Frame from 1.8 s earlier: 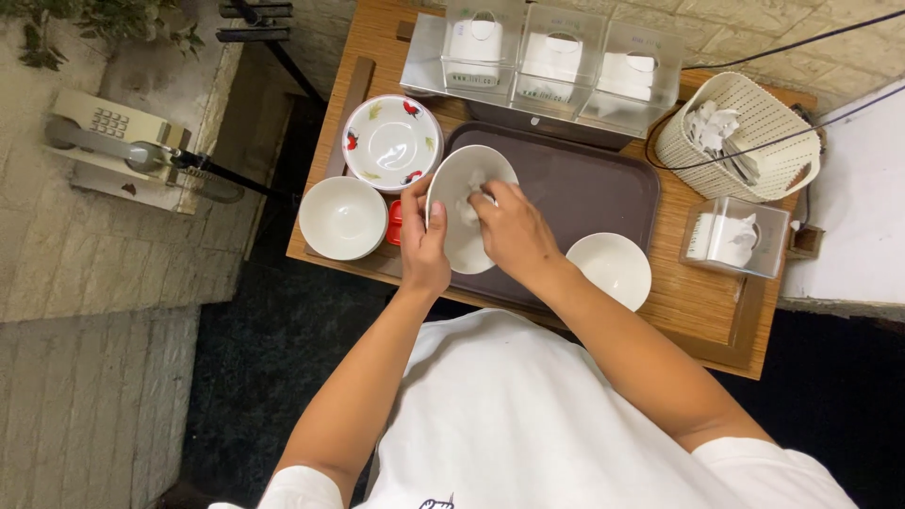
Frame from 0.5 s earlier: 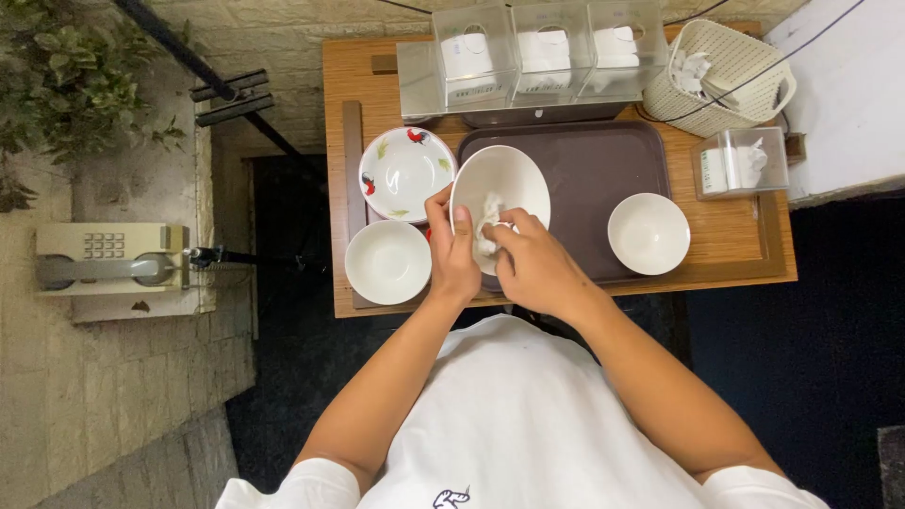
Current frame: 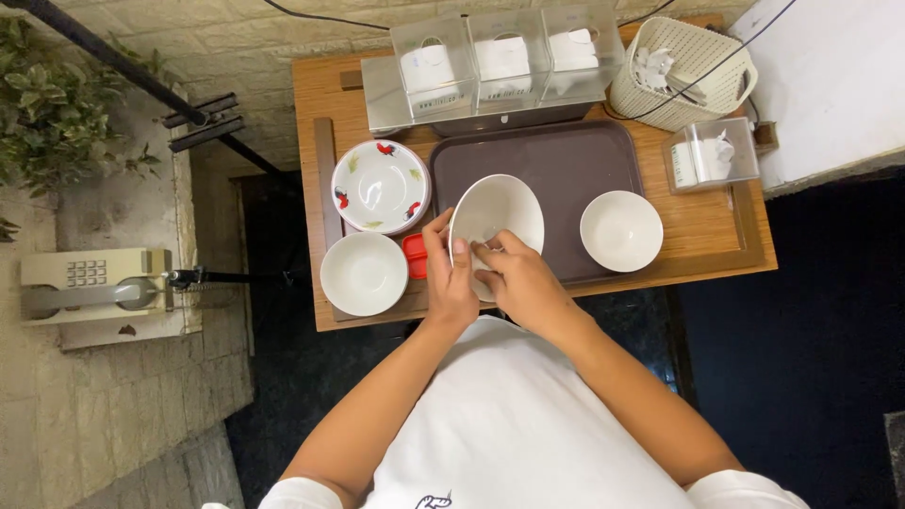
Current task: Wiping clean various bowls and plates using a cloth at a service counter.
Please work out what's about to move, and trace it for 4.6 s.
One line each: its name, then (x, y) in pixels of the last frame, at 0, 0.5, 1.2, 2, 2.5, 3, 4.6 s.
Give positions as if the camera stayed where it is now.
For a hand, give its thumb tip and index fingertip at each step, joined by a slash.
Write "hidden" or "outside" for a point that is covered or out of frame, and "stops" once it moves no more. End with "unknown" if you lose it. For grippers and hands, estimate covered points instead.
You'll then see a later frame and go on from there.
white rooster-pattern bowl: (498, 226) (480, 230) (558, 270) (525, 326) (470, 296) (438, 284) (503, 243)
crumpled white wiping cloth: (482, 252) (595, 222) (573, 213) (557, 277) (430, 250) (448, 230) (611, 278)
left hand: (458, 241)/(453, 213) (428, 231)/(444, 212) (555, 236)/(559, 238) (504, 273)/(513, 264) (441, 259)/(424, 244) (405, 232)/(409, 229) (557, 243)/(558, 232)
right hand: (479, 274)/(469, 247) (610, 230)/(608, 197) (585, 201)/(570, 208) (516, 270)/(506, 264) (420, 227)/(385, 253) (454, 210)/(429, 210) (579, 266)/(568, 268)

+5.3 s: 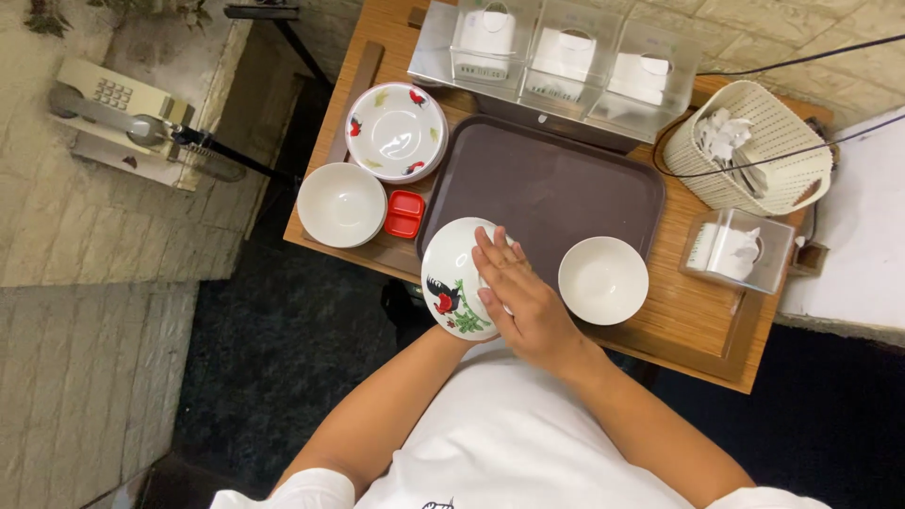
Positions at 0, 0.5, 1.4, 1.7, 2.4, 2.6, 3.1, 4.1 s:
white rooster-pattern bowl: (464, 279) (439, 268) (594, 279) (597, 279) (590, 270) stops
white rooster-pattern bowl: (341, 205) (341, 205) (341, 205) (341, 205) (341, 205) (341, 205) (326, 206) (380, 255)
crumpled white wiping cloth: hidden hidden (626, 339) (630, 324) (634, 326) (578, 272) (365, 216) (424, 287)
left hand: (511, 275)/(514, 234) (494, 294)/(493, 238) (564, 244)/(556, 246) (566, 256)/(562, 249) (559, 260)/(543, 256) (456, 210)/(449, 206) (292, 208)/(284, 208) (356, 219)/(392, 230)
right hand: (483, 283)/(473, 242) (446, 258)/(443, 222) (619, 316)/(620, 322) (627, 308)/(628, 316) (623, 307)/(630, 316) (560, 254)/(565, 256) (344, 218)/(366, 221) (408, 268)/(412, 277)

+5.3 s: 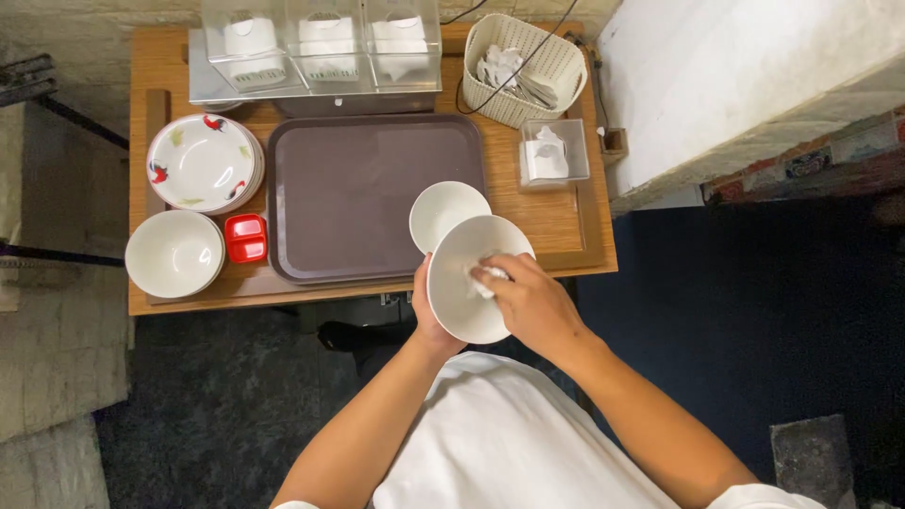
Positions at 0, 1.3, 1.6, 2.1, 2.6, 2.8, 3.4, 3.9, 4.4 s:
white rooster-pattern bowl: (479, 279) (385, 298) (403, 274) (461, 281) (489, 324) (477, 320) (416, 274) (411, 251) (432, 284)
crumpled white wiping cloth: (489, 279) (411, 284) (396, 288) (455, 289) (579, 285) (561, 295) (499, 276) (462, 274) (445, 253)
left hand: (427, 255)/(474, 247) (360, 266)/(403, 252) (374, 232)/(420, 230) (417, 250)/(455, 236) (417, 304)/(469, 276) (390, 313)/(454, 279) (359, 249)/(407, 240) (402, 226)/(408, 221) (462, 240)/(475, 234)
right hand: (495, 298)/(469, 278) (400, 287)/(414, 273) (402, 313)/(388, 288) (467, 306)/(457, 288) (580, 306)/(582, 280) (570, 310)/(573, 289) (502, 290)/(527, 238) (463, 282)/(470, 247) (453, 264)/(444, 226)

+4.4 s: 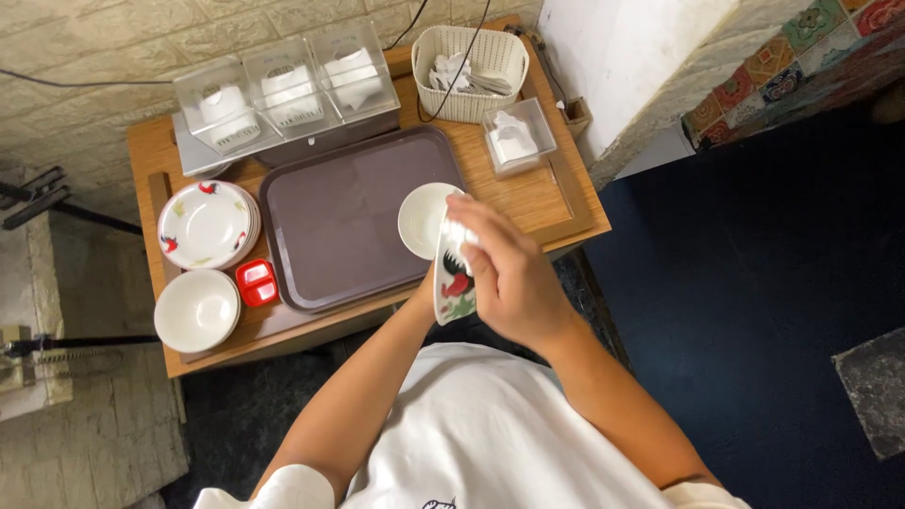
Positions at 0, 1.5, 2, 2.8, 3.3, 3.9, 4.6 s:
white rooster-pattern bowl: (455, 276) (564, 343) (552, 333) (451, 243) (452, 225) (462, 224) (462, 224)
white ceramic bowl: (197, 310) (197, 310) (197, 310) (197, 310) (197, 310) (197, 310) (201, 331)
crumpled white wiping cloth: (461, 230) (633, 300) (631, 336) (504, 256) (495, 237) (381, 255) (260, 301)
left hand: (475, 232)/(486, 224) (617, 317)/(604, 284) (594, 322)/(592, 299) (420, 250)/(417, 258) (421, 239)/(413, 235) (295, 272)/(285, 276) (212, 356)/(211, 364)
right hand: (471, 239)/(455, 206) (638, 319)/(621, 286) (640, 346)/(626, 315) (485, 255)/(497, 261) (482, 232)/(489, 239) (358, 257)/(372, 259) (249, 312)/(263, 302)

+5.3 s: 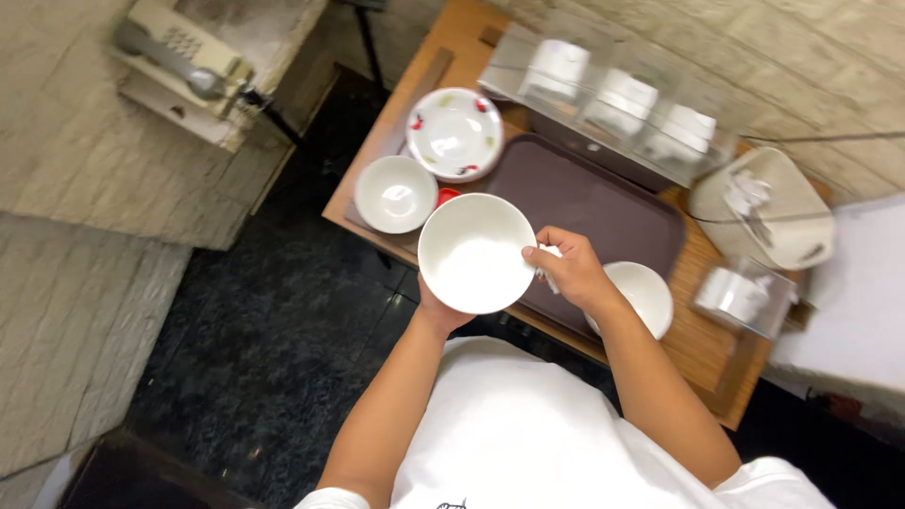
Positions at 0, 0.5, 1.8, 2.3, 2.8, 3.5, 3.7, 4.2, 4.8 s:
white ceramic bowl: (477, 253) (662, 390) outside outside outside outside outside outside outside
crumpled white wiping cloth: (549, 260) (705, 399) outside outside outside outside outside outside outside
left hand: (439, 242)/(481, 232) (621, 352)/(673, 361) outside outside outside outside outside outside outside
right hand: (526, 250)/(530, 259) (693, 409)/(704, 375) outside outside outside outside outside outside outside

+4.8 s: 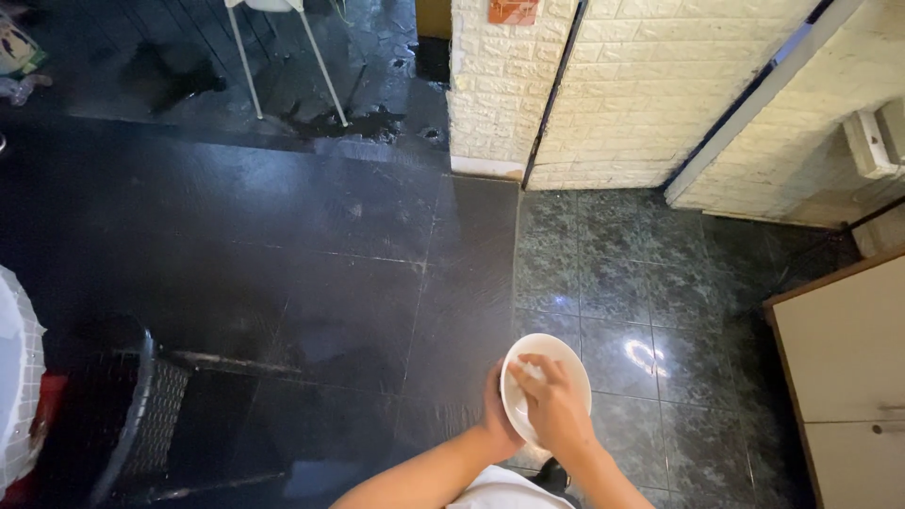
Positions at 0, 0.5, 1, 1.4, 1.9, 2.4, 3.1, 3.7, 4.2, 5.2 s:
white ceramic bowl: (544, 387) (530, 383) (514, 374) (544, 372) (586, 384) (578, 357) (575, 363) (567, 367) (571, 372) outside
crumpled white wiping cloth: (529, 373) (504, 378) (518, 380) (528, 384) (580, 364) (574, 366) (565, 375) (568, 391) (564, 400) outside
left hand: (493, 363)/(536, 360) (479, 369)/(515, 365) (469, 357)/(513, 349) (498, 350)/(539, 349) (538, 356)/(580, 351) (527, 347)/(563, 337) (523, 343)/(564, 338) (522, 350)/(558, 343) (524, 350)/(570, 350) (885, 393)/outside
right hand: (522, 388)/(510, 365) (500, 391)/(493, 373) (525, 399)/(505, 380) (524, 402)/(512, 383) (579, 376)/(561, 357) (568, 377)/(555, 359) (573, 397)/(552, 380) (570, 403)/(556, 385) (564, 403)/(555, 386) outside

